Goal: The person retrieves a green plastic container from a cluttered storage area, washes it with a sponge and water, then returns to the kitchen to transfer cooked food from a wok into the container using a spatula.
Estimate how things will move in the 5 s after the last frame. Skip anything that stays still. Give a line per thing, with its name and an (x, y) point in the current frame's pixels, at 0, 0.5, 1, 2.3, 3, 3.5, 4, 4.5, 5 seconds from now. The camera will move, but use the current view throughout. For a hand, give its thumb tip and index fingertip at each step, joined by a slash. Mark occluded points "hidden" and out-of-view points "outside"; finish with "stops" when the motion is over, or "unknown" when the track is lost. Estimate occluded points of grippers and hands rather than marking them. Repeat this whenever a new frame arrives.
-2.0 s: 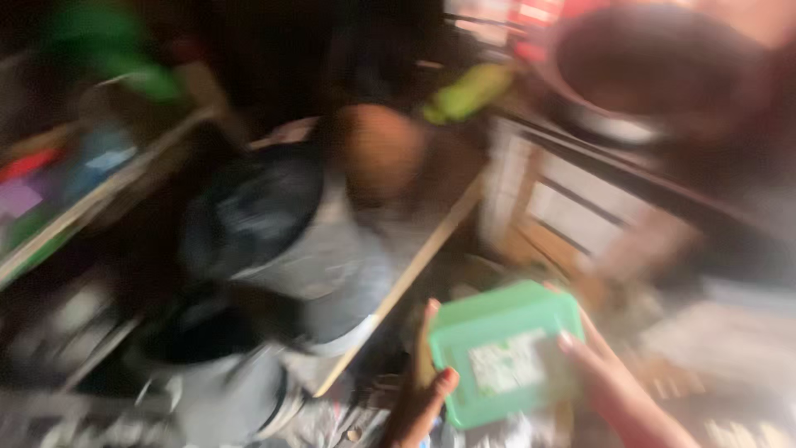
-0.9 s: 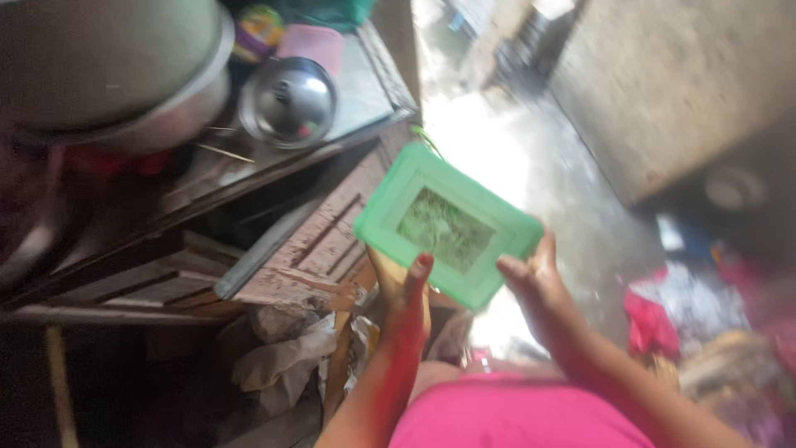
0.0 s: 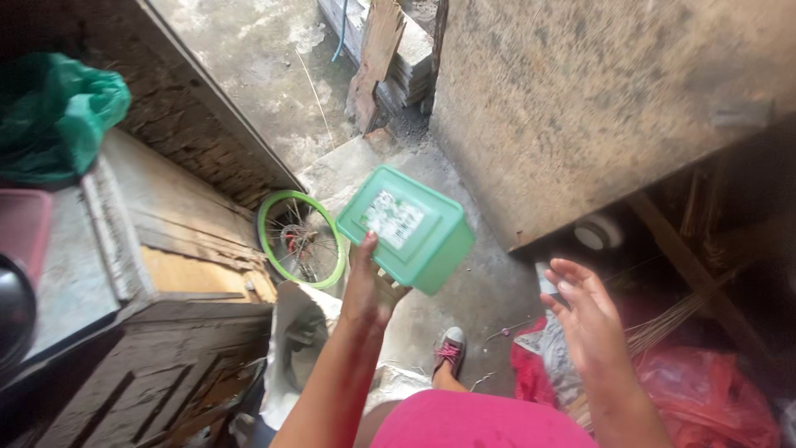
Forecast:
green plastic container: (420, 243) (366, 126) outside outside outside outside outside outside outside
green plastic lid with label: (398, 223) (343, 117) outside outside outside outside outside outside outside
left hand: (369, 238)/(369, 224) (319, 124)/(336, 120) outside outside outside outside outside outside outside
right hand: (564, 283)/(560, 261) (487, 128)/(477, 115) outside outside outside outside outside outside outside

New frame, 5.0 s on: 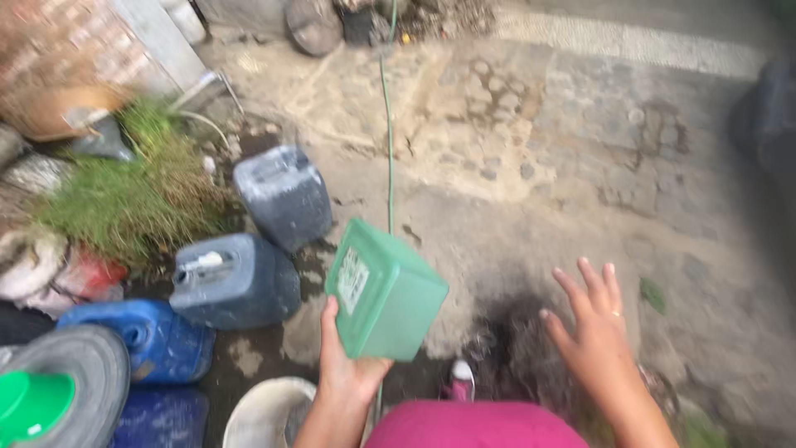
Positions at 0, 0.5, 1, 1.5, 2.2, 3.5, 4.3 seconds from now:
green plastic container: (398, 296) (291, 106) outside outside outside outside outside
green plastic lid with label: (358, 285) (263, 114) (265, 1) outside outside outside outside
left hand: (329, 299)/(368, 282) (249, 120)/(269, 117) outside/(266, 3) outside outside outside outside
right hand: (544, 318)/(557, 274) (378, 56)/(370, 32) outside outside outside outside outside

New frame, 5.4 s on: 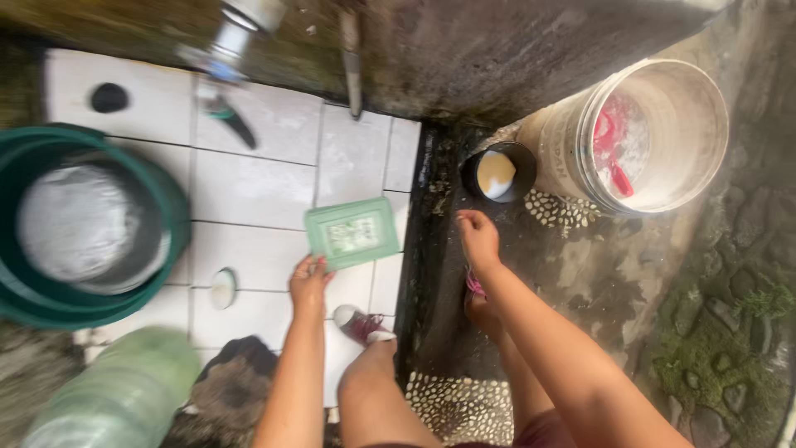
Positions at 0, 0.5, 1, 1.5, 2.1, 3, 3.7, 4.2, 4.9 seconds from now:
green plastic container: (354, 236) (331, 211) stops
green plastic lid with label: (352, 233) (340, 204) (336, 177) (377, 174) (366, 185) (351, 180) (366, 190) (366, 190) (360, 185)
yellow sponge: (495, 172) (502, 167) (485, 159) (340, 188) (344, 186) (377, 143) (347, 202) (364, 168) (382, 155)
left hand: (324, 259)/(322, 252) (322, 224)/(323, 221) (327, 208)/(319, 198) (365, 205)/(356, 183) (363, 215)/(357, 192) (335, 208)/(324, 189) (365, 223)/(354, 184) (362, 222)/(349, 185) (358, 220)/(343, 183)
right hand: (460, 209)/(461, 207) (488, 181)/(484, 161) (479, 164)/(487, 155) (348, 194)/(342, 187) (342, 187)/(341, 186) (374, 160)/(372, 149) (353, 198)/(339, 199) (367, 171)/(359, 169) (376, 152)/(378, 146)

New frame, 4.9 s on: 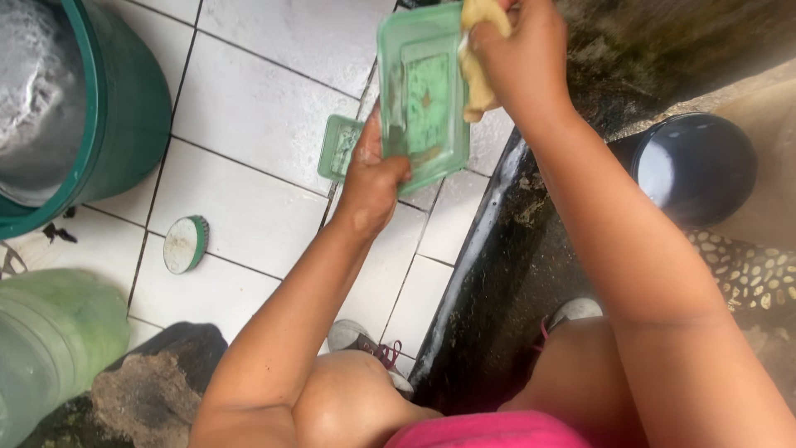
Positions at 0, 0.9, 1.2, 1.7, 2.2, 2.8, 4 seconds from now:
green plastic lid with label: (424, 97) (420, 98) (406, 75) (374, 81) (414, 91) (409, 118) (278, 135)
yellow sponge: (480, 52) (473, 58) (372, 137) (387, 146) (473, 48) (371, 147) (553, 118)
left hand: (403, 167)/(392, 88) (403, 176)/(389, 95) (393, 175)/(382, 89) (349, 101)/(351, 65) (429, 145)/(398, 77) (412, 167)/(414, 121) (274, 139)/(254, 132)
right hand: (473, 35)/(481, 23) (476, 38)/(484, 21) (394, 137)/(379, 118) (380, 142)/(376, 126) (431, 71)/(435, 63) (377, 135)/(381, 124) (533, 111)/(543, 95)

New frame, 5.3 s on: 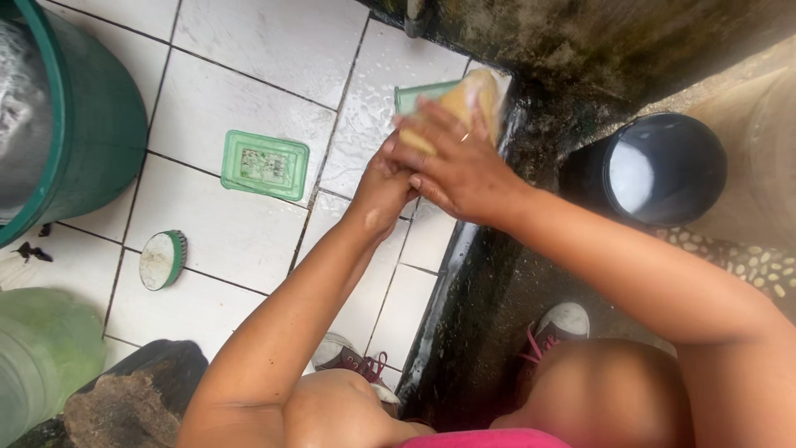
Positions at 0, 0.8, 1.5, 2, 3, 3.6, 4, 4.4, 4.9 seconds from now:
green plastic container: (429, 106) (469, 132) (420, 126) (377, 91) (401, 145) (419, 180) (456, 166) (457, 146) (443, 137)
yellow sponge: (458, 107) (501, 53) (465, 81) (459, 95) (499, 54) (446, 144) (400, 190) (422, 132) (423, 128)
left hand: (420, 172)/(416, 124) (435, 201)/(444, 174) (369, 135)/(391, 133) (321, 128)/(350, 116) (349, 115)/(372, 120) (377, 172)/(394, 131) (398, 155)/(393, 133) (387, 152)/(389, 134) (410, 175)/(401, 126)
right hand: (412, 181)/(387, 144) (492, 73)/(477, 58) (448, 88)/(458, 54) (439, 110)/(448, 88) (462, 65)/(465, 58) (428, 176)/(418, 165) (398, 203)/(392, 185) (407, 146)/(405, 141) (430, 137)/(426, 117)

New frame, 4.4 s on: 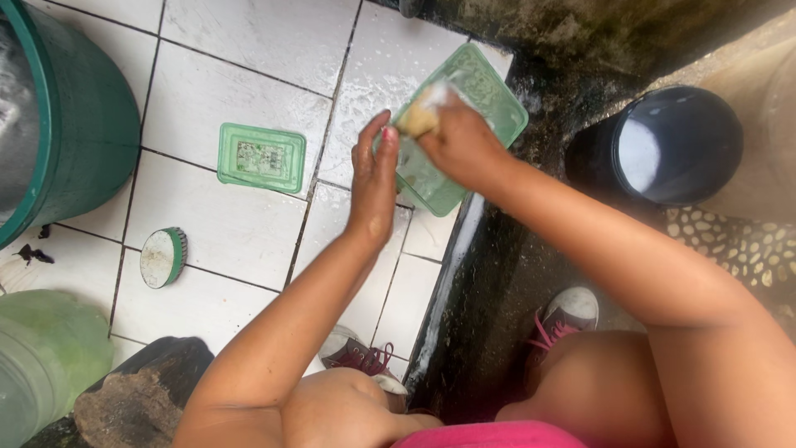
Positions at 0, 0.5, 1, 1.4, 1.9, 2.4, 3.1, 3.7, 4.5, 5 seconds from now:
green plastic container: (458, 127) (441, 118) (417, 121) (405, 106) (410, 131) (418, 138) (424, 164) (437, 125) (379, 78) (317, 61)
yellow sponge: (420, 115) (422, 110) (415, 113) (369, 150) (391, 149) (409, 148) (434, 136) (447, 53) (502, 147) (674, 182)
left hand: (385, 137)/(386, 119) (410, 160)/(399, 108) (382, 146)/(387, 107) (354, 137)/(358, 100) (365, 144)/(372, 116) (371, 147)/(383, 121) (396, 209)/(394, 147) (407, 165)/(408, 127) (374, 126)/(360, 117) (324, 121)/(317, 113)
right hand: (405, 129)/(404, 125) (429, 120)/(425, 99) (438, 107)/(438, 90) (376, 146)/(364, 133) (371, 193)/(362, 165) (428, 161)/(412, 141) (455, 187)/(442, 159) (441, 82)/(420, 56) (511, 162)/(496, 141) outside

